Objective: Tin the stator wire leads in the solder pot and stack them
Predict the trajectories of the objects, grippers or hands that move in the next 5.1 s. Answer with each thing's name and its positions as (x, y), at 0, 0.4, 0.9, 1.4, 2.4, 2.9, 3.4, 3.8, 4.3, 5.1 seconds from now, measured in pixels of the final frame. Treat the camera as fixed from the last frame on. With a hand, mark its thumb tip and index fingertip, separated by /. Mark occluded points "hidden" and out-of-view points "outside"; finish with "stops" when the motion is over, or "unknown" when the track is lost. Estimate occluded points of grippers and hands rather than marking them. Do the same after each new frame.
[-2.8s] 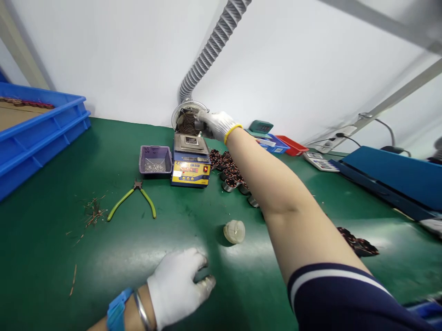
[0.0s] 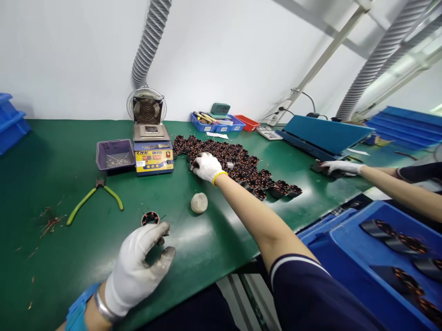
copper-wound stator: (195, 165) (165, 231) (155, 223) (156, 230) (154, 217) (143, 238) (153, 234) (169, 220) (185, 217) (217, 210)
left hand: (165, 245)/(170, 228) (163, 228)/(168, 224) (165, 230)/(150, 210) (153, 222)/(161, 230) (145, 215)/(156, 223) (142, 206)/(158, 227) unknown
right hand: (194, 168)/(195, 164) (177, 240)/(172, 223) (177, 217)/(174, 219) (173, 235)/(171, 244) (167, 224)/(166, 230) (170, 218)/(172, 221) (148, 255)/(146, 215) (172, 225)/(163, 209) (185, 224)/(181, 207) (217, 218)/(216, 202)

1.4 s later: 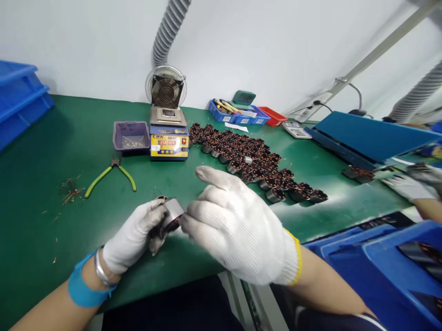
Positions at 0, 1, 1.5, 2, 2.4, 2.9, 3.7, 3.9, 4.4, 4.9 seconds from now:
copper-wound stator: (171, 214) (166, 200) (154, 219) (163, 217) (182, 206) (200, 205) (231, 203) (232, 202) (235, 198) (221, 194)
left hand: (169, 206)/(174, 214) (161, 198)/(171, 207) (158, 188)/(171, 212) unknown
right hand: (191, 222)/(186, 229) (185, 210)/(182, 216) (187, 204)/(188, 207) (159, 236)/(160, 198) (185, 211)/(178, 195) (198, 212)/(196, 195) (229, 211)/(230, 195) (226, 212)/(228, 194) (236, 203)/(228, 190) (220, 195)/(213, 185)

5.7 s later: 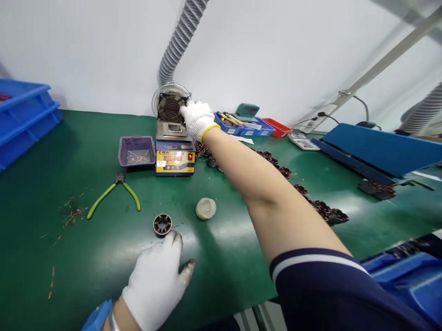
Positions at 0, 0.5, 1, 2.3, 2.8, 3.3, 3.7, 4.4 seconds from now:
copper-wound stator: (197, 143) (181, 108) (198, 154) (166, 232) stops
copper-wound stator: hidden hidden hidden (201, 257) (199, 274) (195, 304) (192, 270) (191, 254)
left hand: (183, 258)/(180, 243) (184, 262)/(182, 241) (194, 279)/(186, 269) (189, 244)/(198, 234) unknown

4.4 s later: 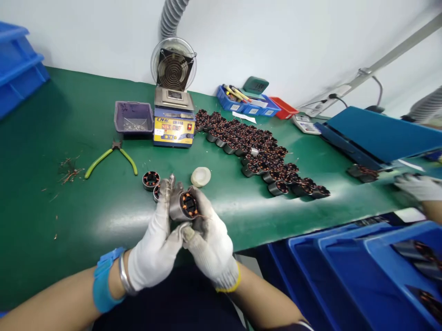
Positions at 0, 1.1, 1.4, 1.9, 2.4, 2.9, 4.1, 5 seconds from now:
copper-wound stator: (185, 205) (200, 219) (201, 216) (219, 190) (218, 187) (219, 180) (183, 73) (201, 140)
left hand: (183, 225)/(166, 182) (167, 186)/(160, 202) (183, 204)/(174, 213) (198, 227)/(192, 236) (201, 237)/(196, 238) (196, 233)/(194, 221) (175, 210)/(173, 200) (192, 235)/(189, 222)
right hand: (180, 231)/(191, 190) (202, 228)/(197, 204) (201, 225)/(198, 200) (213, 200)/(219, 182) (213, 192)/(217, 178) (223, 188)/(218, 171) (183, 86)/(181, 80) (191, 158)/(194, 150)

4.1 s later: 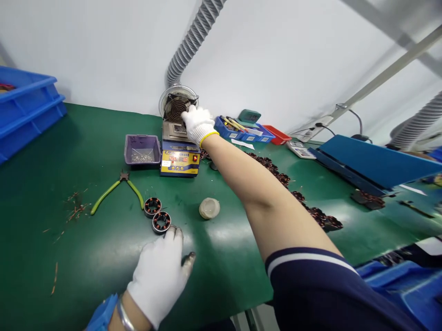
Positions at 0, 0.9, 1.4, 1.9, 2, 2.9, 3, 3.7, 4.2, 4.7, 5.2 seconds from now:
copper-wound stator: (188, 112) (209, 176) (168, 231) stops
copper-wound stator: hidden hidden hidden (259, 200) (247, 215) (201, 266) (202, 276) (206, 296) (203, 272) (194, 260) (205, 280)
left hand: (183, 251)/(179, 237) (204, 286)/(199, 265) (209, 308)/(210, 285) (195, 258)/(188, 240) (207, 263)/(197, 237) (212, 297)/(207, 248) (206, 308)/(212, 257) (198, 251)/(210, 257) (217, 279)/(213, 270) (209, 251)/(201, 251) (212, 260)/(209, 286)
right hand: (188, 123)/(186, 117) (200, 196)/(202, 185) (179, 267)/(182, 226) (256, 206)/(258, 192) (247, 220)/(249, 200) (217, 251)/(205, 236) (204, 252)/(197, 248) (234, 291)/(229, 299) (223, 272)/(225, 278) (228, 245)/(222, 230) (206, 308)/(196, 245)

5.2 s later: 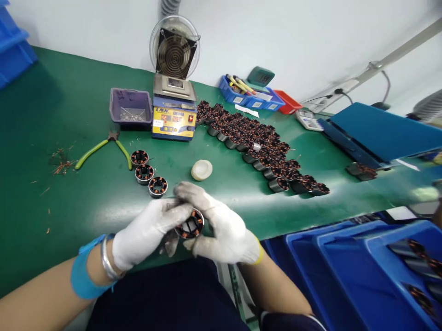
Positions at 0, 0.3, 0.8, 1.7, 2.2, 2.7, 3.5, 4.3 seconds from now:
copper-wound stator: (189, 222) (196, 215) (202, 214) (215, 180) (220, 176) (230, 158) (190, 132) (196, 180)
left hand: (195, 205)/(192, 228) (183, 204)/(185, 200) (188, 206)/(177, 221) (202, 238)/(194, 236) (200, 243)/(191, 237) (196, 237)/(194, 229) (146, 163)/(159, 174) (166, 187)/(164, 195)
right hand: (188, 244)/(182, 194) (190, 223)/(187, 192) (194, 225)/(196, 190) (209, 186)/(215, 169) (222, 179)/(216, 167) (227, 157)/(220, 148) (193, 140)/(178, 118) (194, 191)/(178, 164)

